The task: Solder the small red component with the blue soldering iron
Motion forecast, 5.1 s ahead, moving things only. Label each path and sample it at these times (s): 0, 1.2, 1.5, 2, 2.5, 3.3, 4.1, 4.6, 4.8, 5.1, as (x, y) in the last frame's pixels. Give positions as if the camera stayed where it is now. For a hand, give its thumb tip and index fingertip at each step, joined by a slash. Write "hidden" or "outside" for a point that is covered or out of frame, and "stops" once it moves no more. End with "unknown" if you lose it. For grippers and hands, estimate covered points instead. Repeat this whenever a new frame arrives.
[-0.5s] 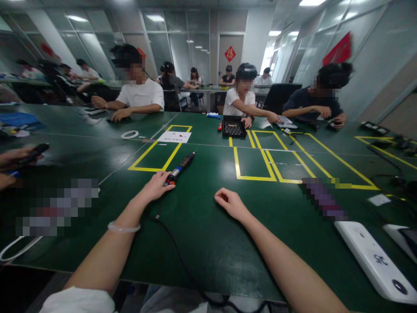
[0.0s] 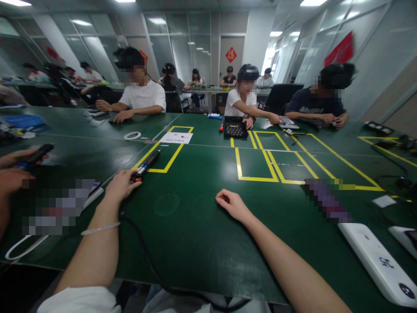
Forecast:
black and blue corded soldering iron: hidden (142, 168) (142, 168) (142, 168) (145, 167) (205, 176) (215, 184) (214, 181) (200, 175) (174, 167)
small red component: hidden (210, 200) (214, 198) (214, 197) (214, 197) (212, 198) (211, 198) (208, 197) (193, 190) (165, 182)

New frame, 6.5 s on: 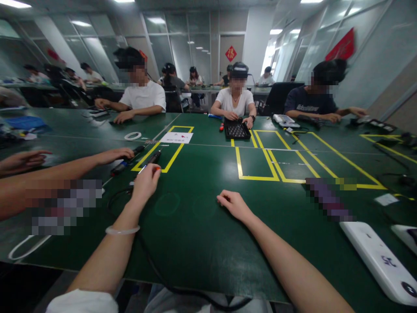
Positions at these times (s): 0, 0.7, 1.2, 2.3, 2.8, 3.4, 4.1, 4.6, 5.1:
black and blue corded soldering iron: (151, 161) (151, 161) (151, 161) (149, 167) (173, 168) (214, 181) (217, 180) (206, 175) (155, 165)
left hand: (161, 172)/(161, 170) (215, 201)/(217, 195) (215, 200)/(216, 197) (150, 184)/(143, 177) (177, 185)/(170, 176) (212, 201)/(212, 184) (214, 202)/(216, 185) (200, 195)/(201, 180) (151, 181)/(149, 173)

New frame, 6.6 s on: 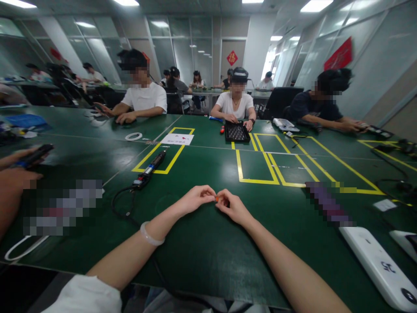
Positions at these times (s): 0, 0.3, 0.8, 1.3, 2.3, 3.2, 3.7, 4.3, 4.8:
black and blue corded soldering iron: (150, 168) (150, 168) (150, 168) (150, 168) (152, 167) (213, 179) (221, 184) (214, 180) (166, 168)
small red component: (216, 198) (213, 203) (215, 198) (216, 198) (216, 198) (216, 198) (216, 197) (206, 195) (158, 181)
left hand: (216, 199)/(217, 199) (215, 199)/(215, 199) (217, 202)/(217, 199) (209, 196)/(209, 195) (150, 185)/(145, 174) (209, 199)/(208, 185) (216, 204)/(217, 186) (208, 198)/(208, 183) (160, 183)/(158, 174)
right hand: (216, 206)/(216, 200) (215, 206)/(215, 202) (217, 201)/(218, 200) (218, 201)/(219, 198) (218, 201)/(219, 199) (219, 199)/(220, 198) (218, 200)/(220, 197) (221, 199)/(219, 198) (221, 200)/(219, 201)

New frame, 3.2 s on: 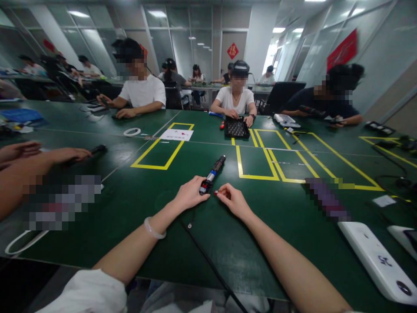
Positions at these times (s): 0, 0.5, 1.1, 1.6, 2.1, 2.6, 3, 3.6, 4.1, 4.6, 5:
black and blue corded soldering iron: (212, 174) (220, 179) (213, 174) (164, 163) (155, 161) stops
small red component: (216, 193) (216, 193) (205, 190) (156, 177) (166, 178) (177, 179) (187, 180) (213, 199) (215, 195) stops
left hand: (208, 195)/(207, 180) (215, 199)/(217, 182) (207, 193)/(207, 178) (159, 179)/(157, 169) (148, 175)/(145, 171) (148, 170)/(145, 171) (187, 176)/(188, 174) (214, 199)/(214, 194) (215, 198)/(215, 195) (185, 175)/(183, 167) (152, 178)/(146, 170)

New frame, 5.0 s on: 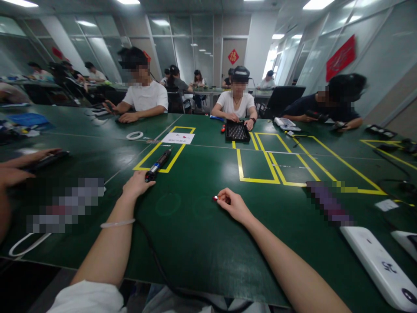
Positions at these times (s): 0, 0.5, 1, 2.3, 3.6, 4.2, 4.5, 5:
black and blue corded soldering iron: (158, 165) (167, 166) (205, 176) (203, 174) (153, 166) stops
small red component: (216, 198) (215, 199) (215, 198) (195, 190) (174, 173) (211, 203) (212, 201) (214, 199)
left hand: (154, 181)/(148, 173) (169, 183)/(163, 173) (203, 196)/(201, 180) (197, 192)/(195, 180) (175, 176)/(176, 173) (212, 207)/(216, 198) (212, 202)/(214, 200) (176, 178)/(174, 169)

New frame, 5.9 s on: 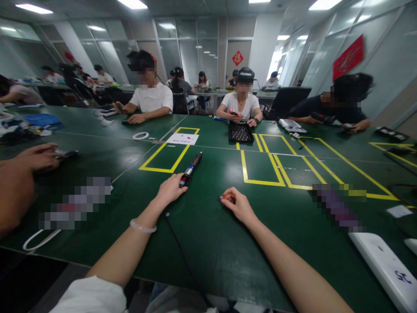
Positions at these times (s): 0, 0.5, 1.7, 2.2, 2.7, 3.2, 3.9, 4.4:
black and blue corded soldering iron: (191, 169) (226, 184) (196, 169) (157, 164) stops
small red component: (222, 197) (222, 198) (186, 183) (191, 182) (196, 182) (202, 182) (221, 199) (220, 199)
left hand: (186, 187)/(184, 175) (217, 205)/(220, 188) (189, 185)/(188, 174) (153, 178)/(149, 170) (152, 174)/(147, 175) (201, 184)/(204, 182) (220, 202)/(224, 196) (217, 199)/(218, 196)

